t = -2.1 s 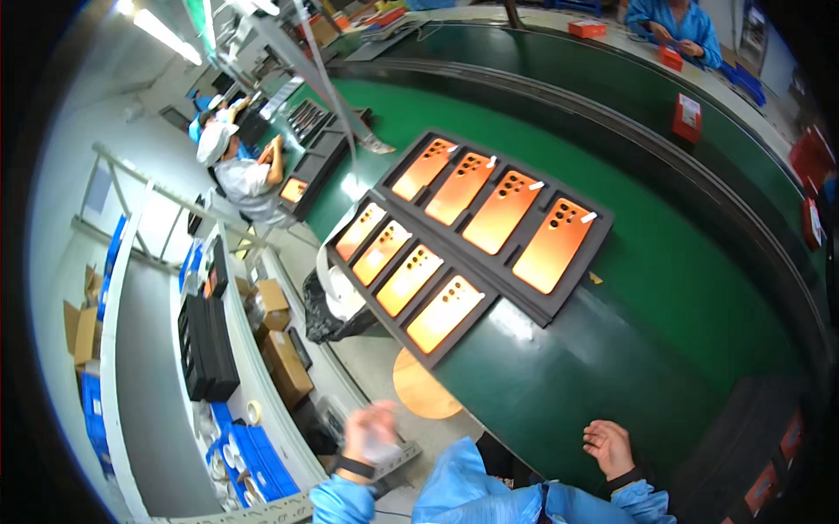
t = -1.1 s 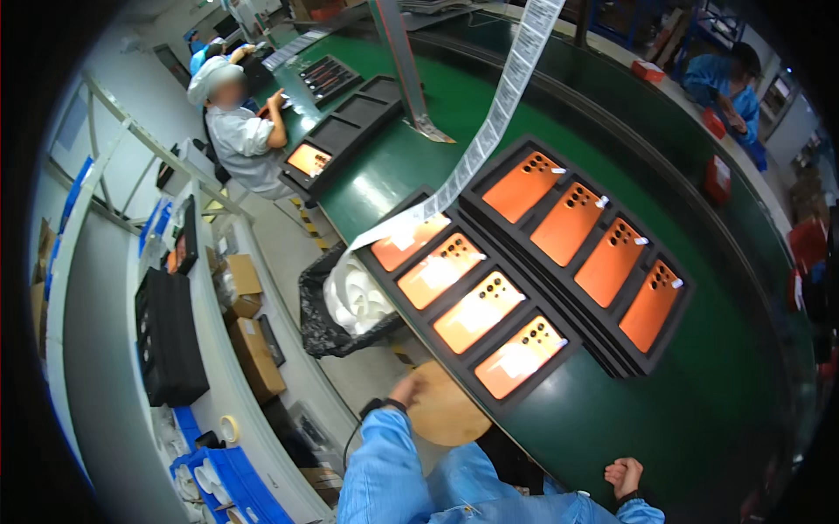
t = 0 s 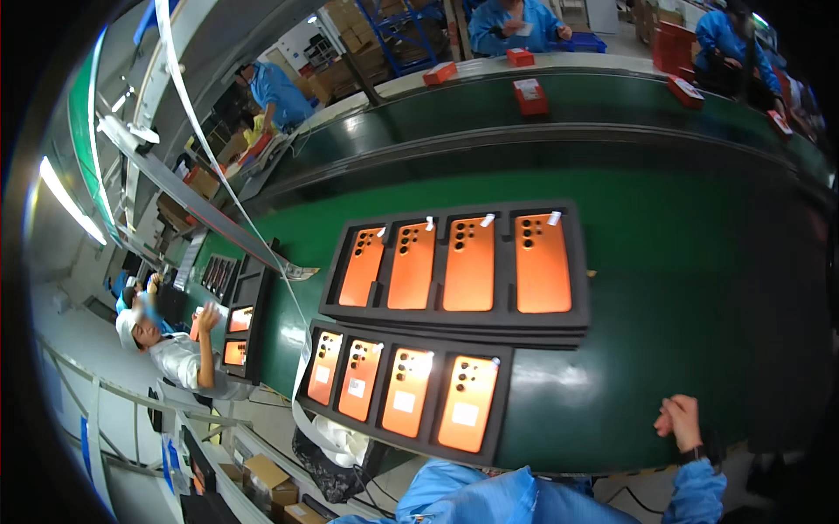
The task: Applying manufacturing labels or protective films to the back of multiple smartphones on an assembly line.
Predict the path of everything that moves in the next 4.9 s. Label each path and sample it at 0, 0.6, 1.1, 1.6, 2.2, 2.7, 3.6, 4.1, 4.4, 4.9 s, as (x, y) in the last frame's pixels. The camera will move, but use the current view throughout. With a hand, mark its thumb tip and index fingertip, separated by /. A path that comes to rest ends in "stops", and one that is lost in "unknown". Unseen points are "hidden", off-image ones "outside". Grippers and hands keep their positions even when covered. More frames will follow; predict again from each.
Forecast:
black foam tray of four orange phones: (440, 266) (440, 266) (440, 266) (440, 266) (440, 266) (440, 266) (443, 366) (461, 403) stops
left hand: (462, 463)/(457, 451) (403, 463)/(408, 450) (362, 450)/(370, 438) (337, 369)/(324, 344) (361, 387)/(362, 372) (358, 375)/(351, 347) (314, 359)/(325, 341) (328, 390)/(335, 382) (331, 383)/(334, 383) (334, 386)/(335, 364)
right hand: (667, 399)/(665, 413) (541, 454)/(540, 428) (463, 476)/(470, 460) (524, 418)/(529, 393) (572, 408)/(580, 384) (608, 290)/(634, 268) (573, 465)/(603, 421) (578, 461)/(599, 431) (586, 451)/(600, 423) (593, 443)/(615, 417)

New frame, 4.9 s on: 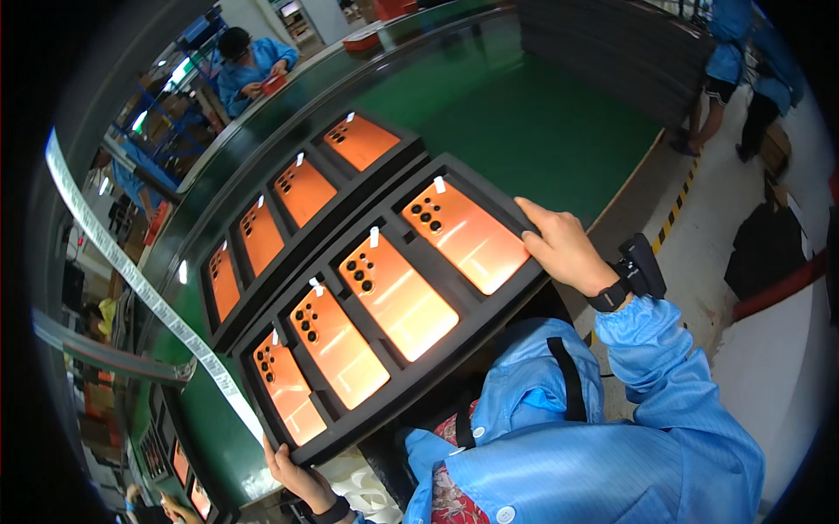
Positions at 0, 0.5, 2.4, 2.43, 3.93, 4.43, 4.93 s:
black foam tray of four orange phones: (370, 321) (387, 318) (358, 328) stops
long white label strip: (151, 299) (151, 299) (174, 344) (174, 344) (165, 302) stops
small printed label: hidden hidden (258, 432) (258, 432) (289, 309) (283, 313) (283, 315)
left hand: (279, 448)/(265, 428) (303, 452)/(283, 434) (258, 446)/(275, 438) (259, 446)/(275, 437) (313, 360)/(283, 332) (310, 369)/(279, 335) (291, 347)/(286, 338)
right hand: (528, 233)/(518, 199) (551, 227)/(534, 193) (275, 443)/(258, 438) (275, 443)/(257, 438) (297, 306)/(295, 302) (294, 306)/(294, 306) (295, 311)/(294, 309)

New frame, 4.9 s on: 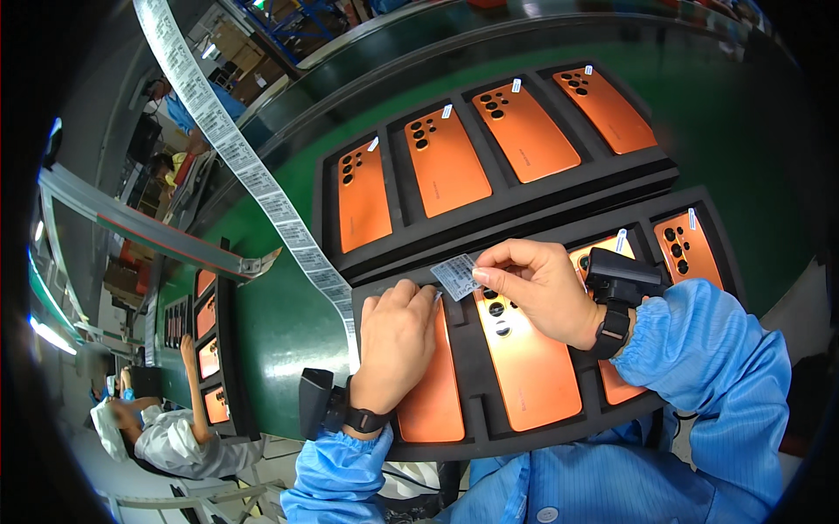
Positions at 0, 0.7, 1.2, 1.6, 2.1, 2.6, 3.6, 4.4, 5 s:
small printed label: (456, 275) (457, 276) (457, 277) (460, 277) (463, 279) (422, 386) stops
clear protective film with pull tab: (430, 380) (431, 379) (433, 380) (431, 377) (425, 411) (436, 460) stops
left hand: (437, 308)/(431, 292) (439, 299)/(434, 291) (443, 296)/(436, 291) (439, 294)/(434, 289) (420, 422)/(417, 421) (453, 523)/(453, 512) stops

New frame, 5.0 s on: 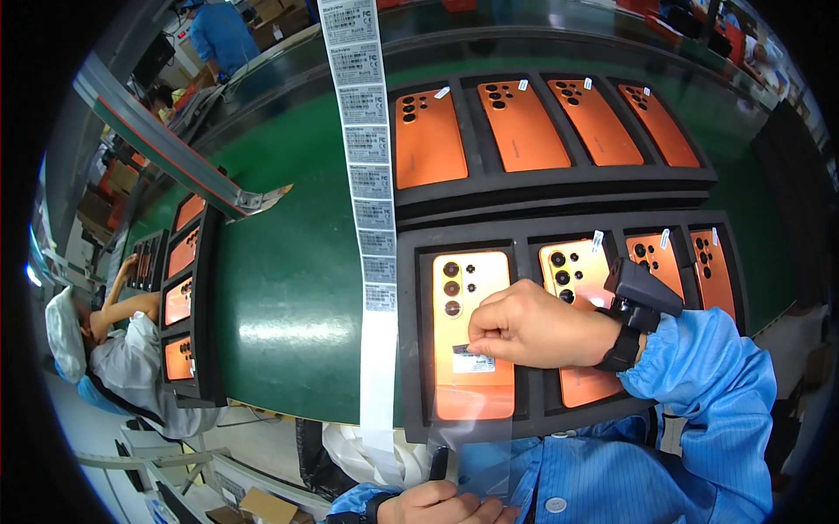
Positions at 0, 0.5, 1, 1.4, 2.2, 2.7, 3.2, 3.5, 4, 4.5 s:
long white label strip: (374, 203) (374, 203) (374, 203) (361, 130) (328, 147) (352, 97) stops
small printed label: (379, 297) (379, 297) (376, 292) (375, 288) (381, 395) (679, 361) (704, 251) (699, 238) (698, 233) (676, 237)
clear protective film with pull tab: (471, 449) (473, 439) (502, 325) stops
clear protective film with pull tab: (577, 286) (577, 286) (577, 286) (577, 286) (577, 286) (577, 286) (577, 286) (595, 326) stops
left hand: (495, 522)/(510, 507) (490, 499)/(497, 491) (434, 221)/(404, 149) (369, 281)/(374, 282) (349, 368)/(377, 378) (340, 301)/(282, 243) (575, 250)/(586, 230) (579, 263)/(599, 245) (578, 260)/(582, 240) (571, 312)/(571, 306)
right hand: (471, 351)/(481, 342) (449, 330)/(437, 266) (570, 244)/(571, 227) (468, 288)/(467, 274) (403, 397)/(381, 385) (577, 336)/(584, 320) (692, 257)/(705, 241) (679, 248)/(689, 233) (668, 249)/(678, 237) (662, 245)/(662, 232)

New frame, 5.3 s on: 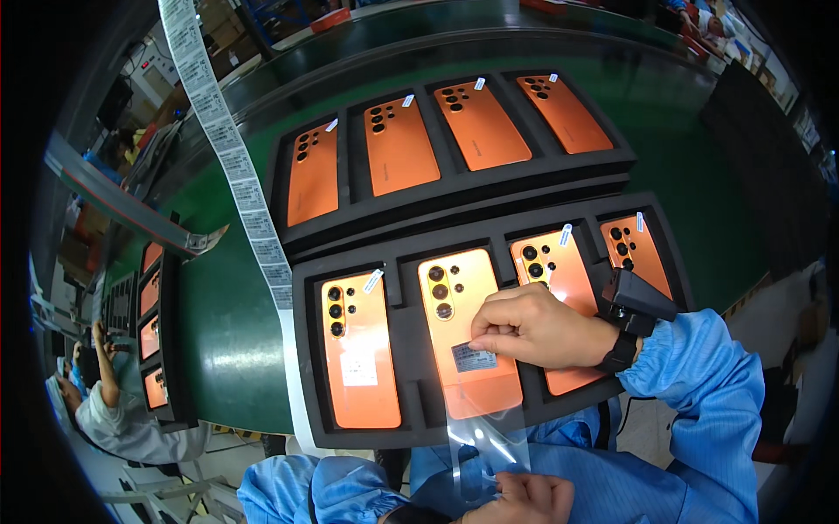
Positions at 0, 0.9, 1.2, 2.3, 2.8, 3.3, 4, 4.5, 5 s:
long white label strip: (246, 194) (246, 194) (246, 194) (246, 194) (246, 194) (242, 157) (212, 154) (214, 140) (255, 205)
small printed label: (282, 297) (282, 297) (282, 297) (282, 297) (282, 297) (270, 326) (280, 372) (324, 448) (646, 250)
clear protective film with pull tab: (488, 445) (489, 440) (490, 440) (477, 338) (451, 338) stops
left hand: (534, 507)/(523, 487) (538, 506)/(524, 486) (540, 504)/(527, 485) (492, 323)/(518, 296) (249, 197)/(209, 181) (263, 297)/(270, 308) (265, 354)/(295, 353) (257, 319)/(282, 315) (544, 271)/(558, 244)
right hand: (476, 344)/(479, 336) (477, 342)/(482, 336) (477, 342)/(482, 336) (473, 231)/(478, 180) (550, 173)/(543, 162) (334, 325)/(325, 307) (306, 385)/(283, 380) (358, 456)/(321, 476) (660, 253)/(683, 235)

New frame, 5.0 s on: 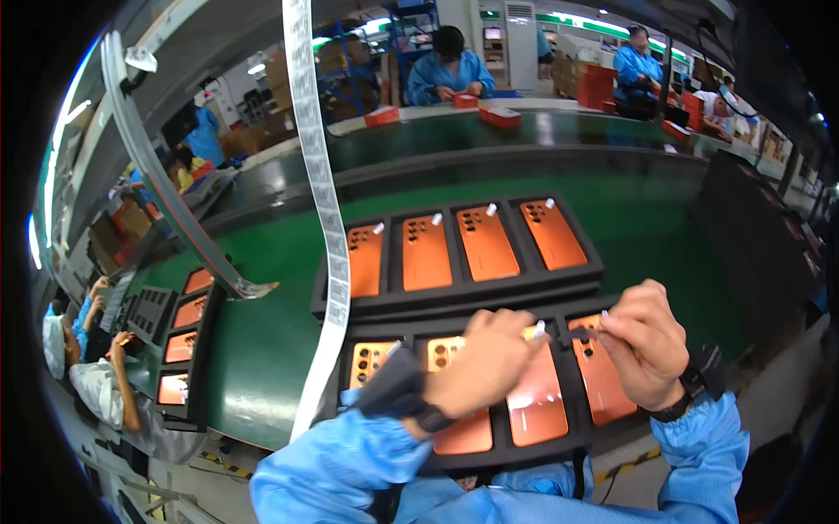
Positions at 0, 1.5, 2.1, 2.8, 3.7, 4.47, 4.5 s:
small printed label: (582, 334) hidden (551, 358) (539, 404) stops
clear protective film with pull tab: (535, 390) (555, 389) (532, 444) (540, 469) stops
left hand: (526, 356)/(539, 337) (563, 323)/(556, 312) (557, 490)/(549, 485) (590, 512)/(584, 508) stops
right hand: (595, 336)/(601, 321) (630, 292)/(625, 291) (560, 350)/(556, 346) (542, 398)/(542, 395) stops

